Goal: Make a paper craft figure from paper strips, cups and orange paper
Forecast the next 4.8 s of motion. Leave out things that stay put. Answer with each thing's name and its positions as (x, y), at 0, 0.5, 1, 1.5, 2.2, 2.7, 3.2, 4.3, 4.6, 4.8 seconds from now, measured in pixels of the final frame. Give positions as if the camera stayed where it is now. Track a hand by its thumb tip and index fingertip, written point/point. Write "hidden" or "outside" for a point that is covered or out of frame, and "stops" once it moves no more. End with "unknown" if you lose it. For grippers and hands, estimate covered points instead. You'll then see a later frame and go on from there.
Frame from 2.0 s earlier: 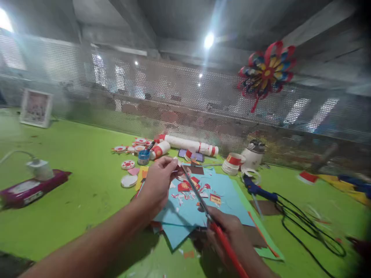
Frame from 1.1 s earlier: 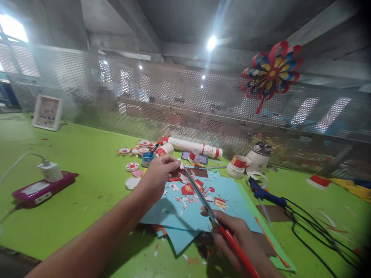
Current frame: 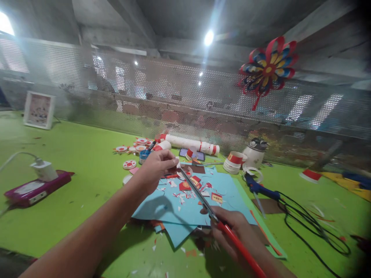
large scissors with red and yellow handles: (215, 219) (212, 229) (214, 215) (213, 215) (212, 215) (212, 214) (213, 213) (215, 217) stops
left hand: (183, 160)/(175, 164) (179, 156)/(173, 159) (181, 156)/(177, 161) (187, 160)/(183, 164) (185, 160)/(182, 165) (183, 157)/(179, 162) (183, 157)/(177, 162) (184, 160)/(177, 166) stops
right hand: (211, 230)/(201, 218) (210, 243)/(201, 241) (209, 226)/(199, 211) (205, 224)/(198, 209) (209, 226)/(200, 212) (206, 224)/(198, 211) (211, 228)/(200, 215) (212, 230)/(200, 215) (211, 230)/(202, 219) (211, 228)/(202, 220)

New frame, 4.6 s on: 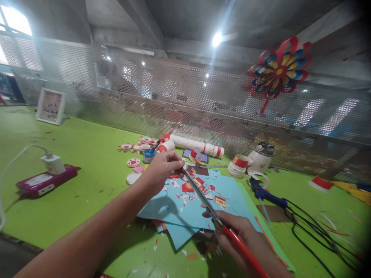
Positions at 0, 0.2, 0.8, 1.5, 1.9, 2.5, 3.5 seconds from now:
large scissors with red and yellow handles: (218, 221) (219, 221) (218, 224) (228, 203) (230, 196) (230, 196) (231, 212)
small red and white paper cutout: (185, 165) (185, 165) (183, 165) (185, 162) (187, 167) (187, 174) (180, 170)
left hand: (191, 162)/(182, 166) (191, 163)/(183, 167) (188, 162)/(181, 165) (188, 159)/(183, 162) (190, 165)/(185, 165) (189, 171)/(186, 171) (183, 171)/(180, 168)
right hand: (215, 234)/(205, 223) (215, 233)/(205, 223) (213, 230)/(205, 226) (217, 199)/(215, 198) (221, 194)/(224, 189) (230, 196)/(233, 187) (217, 189)/(214, 189)

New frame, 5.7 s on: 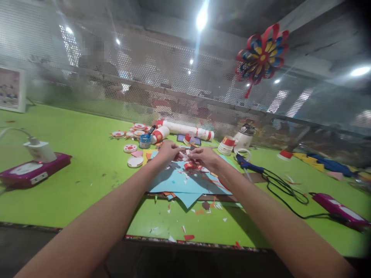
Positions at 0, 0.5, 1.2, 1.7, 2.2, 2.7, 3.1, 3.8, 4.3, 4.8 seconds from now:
small red and white paper cutout: (180, 152) (196, 154) (202, 159) (206, 160) (208, 161) (208, 158) (205, 159) stops
left hand: (183, 149)/(182, 152) (199, 157)/(197, 160) (207, 161)/(201, 164) (206, 160)/(207, 167) (210, 164)/(211, 167) (210, 165)/(209, 167) (205, 164)/(206, 164) (206, 165)/(206, 166) (210, 169)/(208, 167) (207, 166)/(207, 167)
right hand: (185, 156)/(190, 159) (195, 158)/(197, 159) (203, 155)/(203, 161) (206, 154)/(204, 158) (209, 156)/(206, 158) (211, 154)/(204, 155) (207, 160)/(200, 157) (208, 161)/(199, 155) (205, 160)/(200, 161) (204, 160)/(200, 160)

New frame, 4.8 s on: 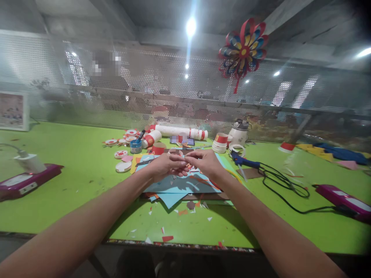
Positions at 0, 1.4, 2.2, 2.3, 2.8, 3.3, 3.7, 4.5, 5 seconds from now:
small red and white paper cutout: (185, 159) (185, 158) (189, 167) (190, 167) (191, 161) (190, 162) (189, 163) (189, 161) (191, 163)
left hand: (189, 165)/(190, 165) (188, 164)/(188, 165) (189, 175)/(190, 177) (189, 172)/(189, 177) (191, 159)/(192, 166) (192, 165)/(191, 169) (195, 166)/(192, 169) (196, 165)/(193, 168) (194, 163)/(192, 166)
right hand: (186, 159)/(183, 159) (188, 157)/(182, 155) (192, 167)/(192, 171) (192, 166)/(192, 170) (192, 159)/(194, 162) (190, 161)/(191, 164) (191, 161)/(191, 166) (191, 160)/(192, 166) (205, 153)/(204, 152)

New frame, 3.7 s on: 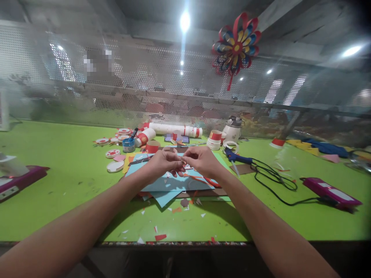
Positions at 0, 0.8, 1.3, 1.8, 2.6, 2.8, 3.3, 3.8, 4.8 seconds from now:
large scissors with red and yellow handles: (210, 177) (210, 177) (210, 177) (208, 168) (211, 163) (208, 171) (207, 172) (208, 175) (216, 165)
small red and white paper cutout: (183, 161) (182, 159) (184, 161) (183, 155) (177, 153) (175, 154) stops
left hand: (188, 164)/(185, 167) (188, 163)/(187, 166) (187, 161)/(185, 164) (185, 156)/(185, 161) (178, 156)/(177, 160) (175, 157)/(176, 160) (175, 159)/(175, 162) (176, 161)/(176, 163) (176, 157)/(175, 162)
right hand: (184, 159)/(184, 163) (184, 157)/(185, 164) (198, 150)/(197, 149) (215, 175)/(209, 163) (218, 175)/(207, 162) (207, 183)/(206, 176) (204, 181)/(202, 175) (204, 180)/(201, 183) (213, 165)/(215, 161)

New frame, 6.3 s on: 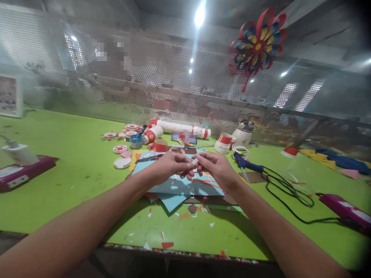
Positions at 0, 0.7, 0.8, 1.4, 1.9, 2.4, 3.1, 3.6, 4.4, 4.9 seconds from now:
small red and white paper cutout: (195, 161) (202, 161) (204, 160) (206, 159) (210, 155) (204, 160) (201, 161) (203, 160) (200, 165) (204, 167)
white round paper cup base: (122, 163) (122, 163) (122, 163) (121, 162) (171, 153) (194, 167) (199, 164) (200, 163) (196, 167) (199, 166)
left hand: (197, 167)/(195, 174) (176, 141)/(175, 144) (160, 135)/(159, 137) (131, 167)/(127, 160) (174, 160)/(173, 140) (196, 178)/(196, 157) (205, 173)/(202, 156) (199, 165)/(201, 155) (197, 172)/(199, 159) (198, 172)/(199, 159)
right hand: (196, 160)/(194, 163) (200, 158)/(205, 162) (201, 159)/(206, 162) (205, 160)/(206, 162) (208, 157)/(208, 159) (204, 160)/(203, 166) (202, 161)/(203, 170) (203, 160)/(202, 167) (201, 169)/(197, 167) (209, 161)/(205, 169)

